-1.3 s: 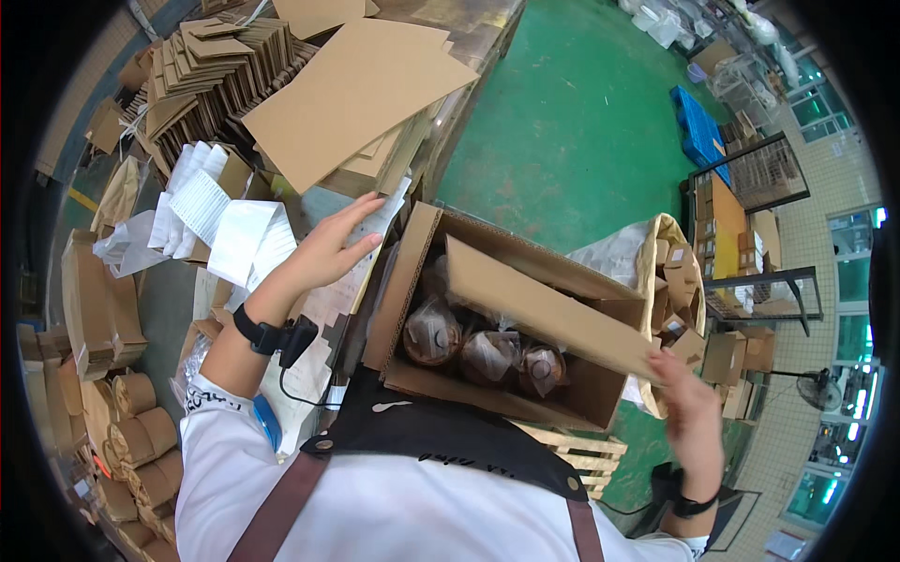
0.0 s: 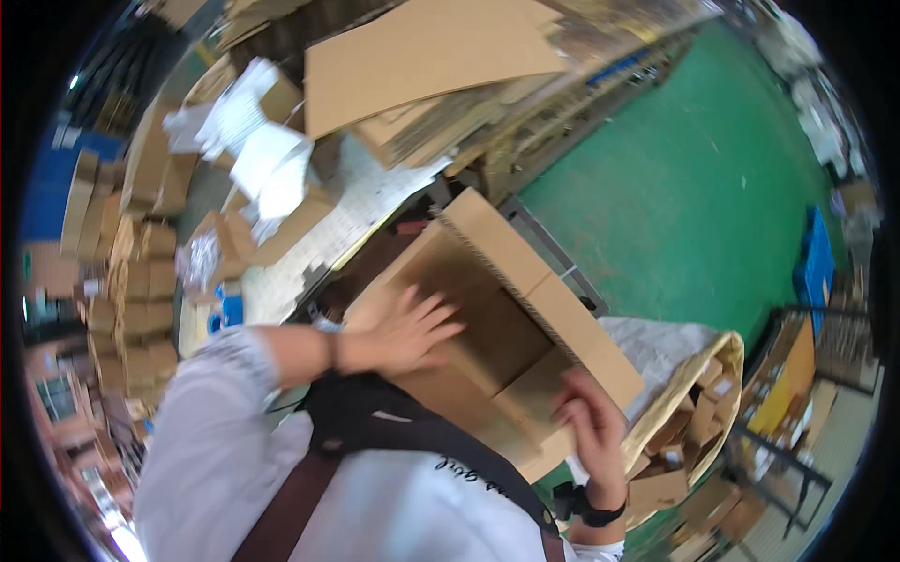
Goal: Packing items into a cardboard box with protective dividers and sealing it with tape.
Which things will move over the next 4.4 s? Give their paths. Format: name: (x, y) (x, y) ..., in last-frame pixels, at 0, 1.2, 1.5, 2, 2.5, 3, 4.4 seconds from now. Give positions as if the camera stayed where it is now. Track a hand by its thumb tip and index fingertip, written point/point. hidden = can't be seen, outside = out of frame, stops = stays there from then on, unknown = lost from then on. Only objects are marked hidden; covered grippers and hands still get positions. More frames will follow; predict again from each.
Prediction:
large cardboard box: (492, 337) (445, 313) (474, 336) (488, 336) stops
blue tape dispenser: (226, 309) (266, 304) (296, 314) (507, 397) (501, 404) (419, 316) (577, 475)
left hand: (437, 366)/(451, 331) (455, 318)/(453, 294) (455, 323)/(459, 300) (456, 340)/(461, 321) (488, 367)/(487, 372) (411, 259)/(406, 258) (512, 405)/(533, 383)
right hand: (563, 403)/(569, 372) (277, 308)/(278, 293) (335, 330)/(318, 283) (519, 409)/(532, 382) (514, 418)/(529, 390) (422, 347)/(429, 303) (579, 468)/(576, 474)

